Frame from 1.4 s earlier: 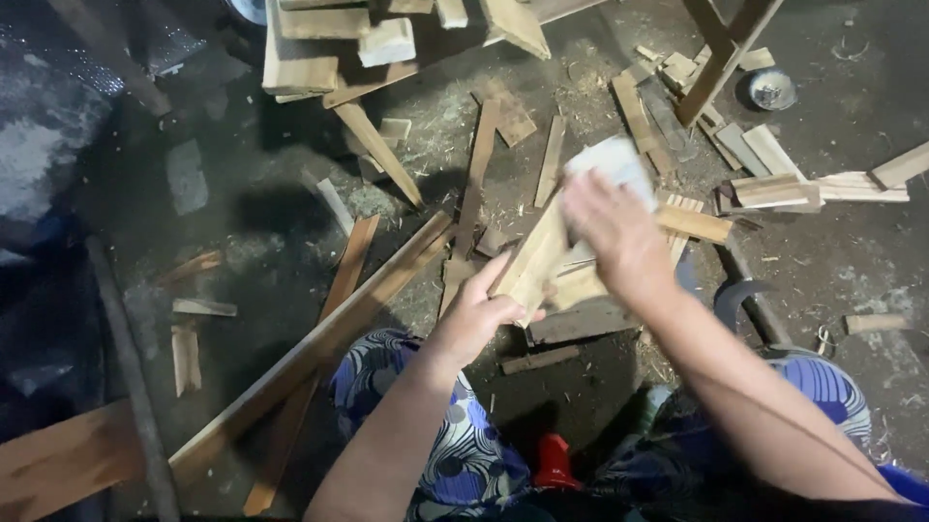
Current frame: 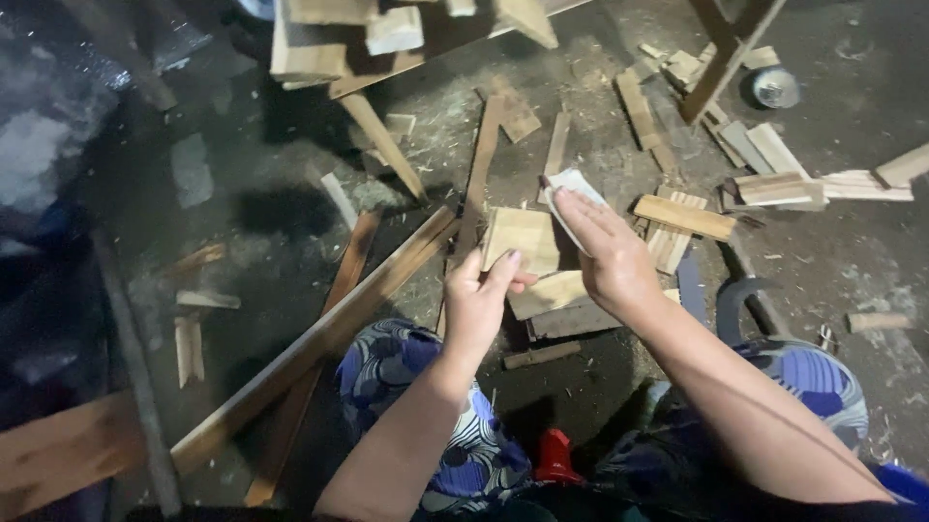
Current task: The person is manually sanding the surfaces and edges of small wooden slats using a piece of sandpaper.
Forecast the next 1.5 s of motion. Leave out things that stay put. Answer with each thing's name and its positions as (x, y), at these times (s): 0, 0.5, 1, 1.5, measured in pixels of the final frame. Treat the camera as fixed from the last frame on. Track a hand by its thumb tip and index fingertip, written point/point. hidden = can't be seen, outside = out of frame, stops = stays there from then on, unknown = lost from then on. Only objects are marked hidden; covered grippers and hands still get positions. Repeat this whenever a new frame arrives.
wide pale wooden slat: (528, 244) (552, 296) (547, 320) (553, 320)
folded whitish-gray sandpaper: (576, 194) (594, 247) (573, 269) (685, 272)
left hand: (517, 254)/(519, 257) (537, 261)/(531, 265) (527, 268)/(524, 274) (488, 236)/(549, 237)
right hand: (586, 227)/(555, 196) (613, 260)/(593, 258) (561, 293)/(557, 258) (774, 258)/(771, 255)

